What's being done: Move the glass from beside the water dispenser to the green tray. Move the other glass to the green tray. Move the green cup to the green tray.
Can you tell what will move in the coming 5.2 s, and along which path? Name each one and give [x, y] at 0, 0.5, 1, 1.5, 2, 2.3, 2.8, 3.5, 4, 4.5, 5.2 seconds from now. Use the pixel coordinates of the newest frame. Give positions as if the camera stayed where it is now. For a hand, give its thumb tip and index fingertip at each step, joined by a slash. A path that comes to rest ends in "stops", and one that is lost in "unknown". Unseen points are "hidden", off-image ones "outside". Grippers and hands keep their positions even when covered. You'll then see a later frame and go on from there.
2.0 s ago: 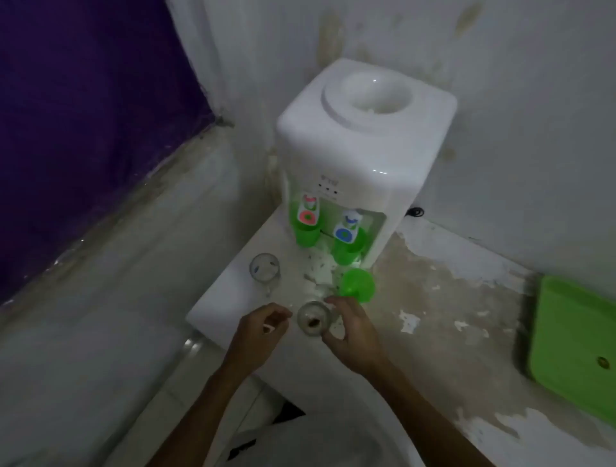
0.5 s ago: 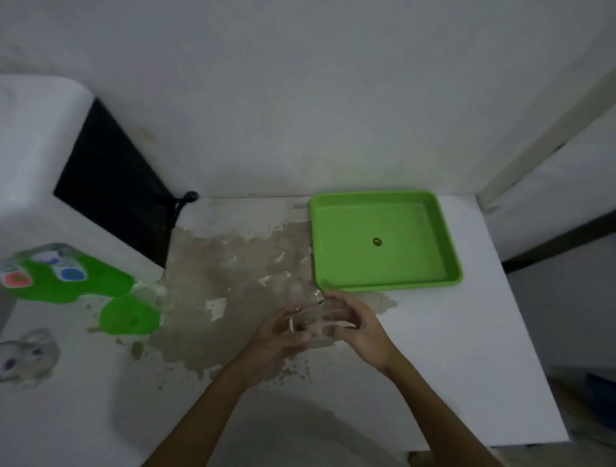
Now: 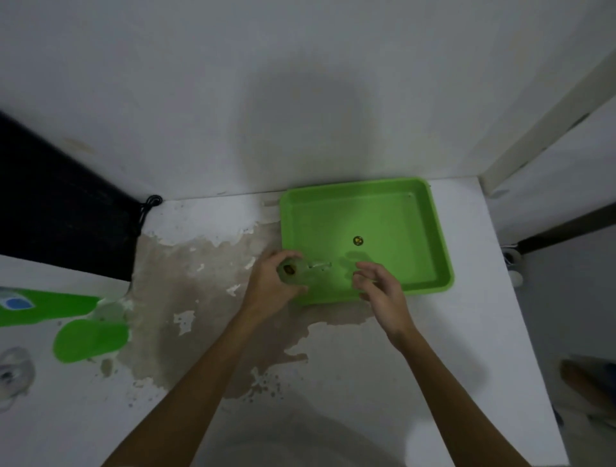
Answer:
clear glass mug with blue pattern: [13, 376] [13, 376] [13, 376] [13, 376] [8, 372] outside [152, 338] [385, 274] [380, 267] [375, 271] [375, 271]
left hand: [309, 292]/[301, 258] [309, 293]/[314, 258] [203, 356]/[201, 350] outside outside outside [129, 381]/[108, 337] [328, 293]/[329, 278] [326, 287]/[326, 274] [286, 312]/[291, 302] [90, 350]/[65, 323]
right hand: [354, 277]/[354, 265] [352, 283]/[351, 275] [244, 329]/[241, 325] [39, 389]/[29, 388] [40, 385]/[23, 388] [48, 379]/[30, 380] [148, 334]/[143, 335] [369, 284]/[388, 253] [370, 286]/[374, 253] [345, 295]/[350, 266] [150, 344]/[140, 335]

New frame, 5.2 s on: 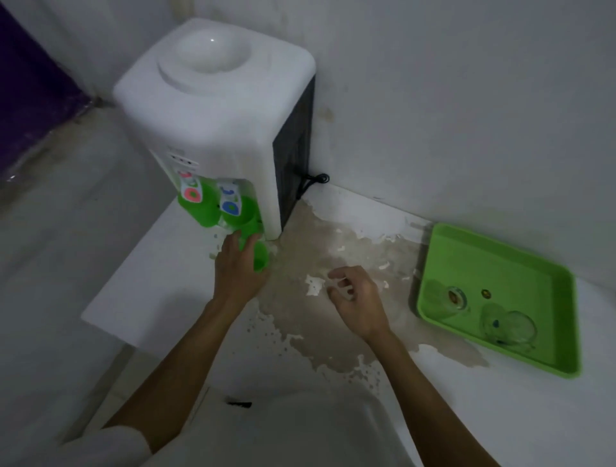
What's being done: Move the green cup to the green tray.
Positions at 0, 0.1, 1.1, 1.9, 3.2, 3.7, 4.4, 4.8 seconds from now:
green plastic cup: [256, 255] [254, 254] [482, 299] [499, 288] [507, 290] stops
green plastic cup: [244, 217] [244, 217] [244, 217] [244, 217] [244, 217] [243, 221] [335, 248] [469, 291]
left hand: [268, 269]/[258, 240] [265, 270]/[255, 237] [513, 318]/[495, 277] [487, 284]/[496, 274] [251, 258]/[249, 248] [238, 235]/[236, 226] [316, 246]/[307, 256] [432, 298]/[433, 295]
right hand: [330, 289]/[328, 279] [326, 288]/[324, 278] [523, 305]/[495, 300] [503, 297]/[525, 270] [302, 266]/[299, 263] [279, 256]/[275, 251] [351, 258]/[347, 255] [499, 293]/[503, 285]

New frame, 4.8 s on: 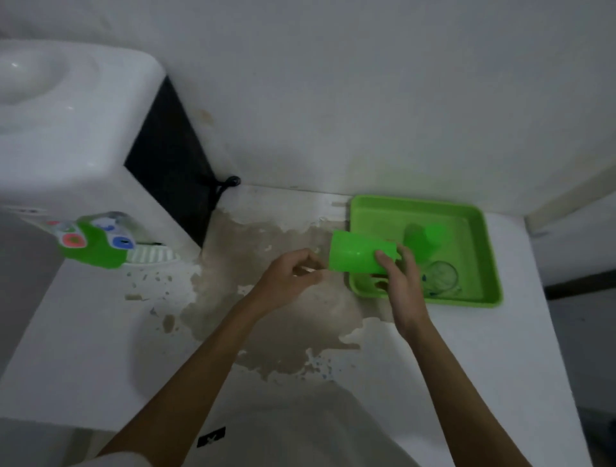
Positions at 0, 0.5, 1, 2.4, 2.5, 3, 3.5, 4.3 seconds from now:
green plastic cup: [362, 253] [366, 224] [362, 227] stops
green plastic cup: [94, 250] [94, 250] [94, 250] [70, 258] [75, 257] [126, 291] [263, 261] [482, 238]
left hand: [321, 276]/[322, 272] [326, 250]/[328, 247] [332, 246]/[335, 244] [51, 276]/[34, 263] [56, 273]/[49, 268] [96, 301]/[91, 310] [230, 282]/[222, 286] [418, 250]/[423, 245]
right hand: [378, 251]/[385, 240] [362, 234]/[377, 204] [354, 241]/[373, 208] [127, 292]/[128, 289] [132, 291]/[133, 288] [156, 297]/[155, 294] [266, 261]/[254, 265] [484, 228]/[520, 219]

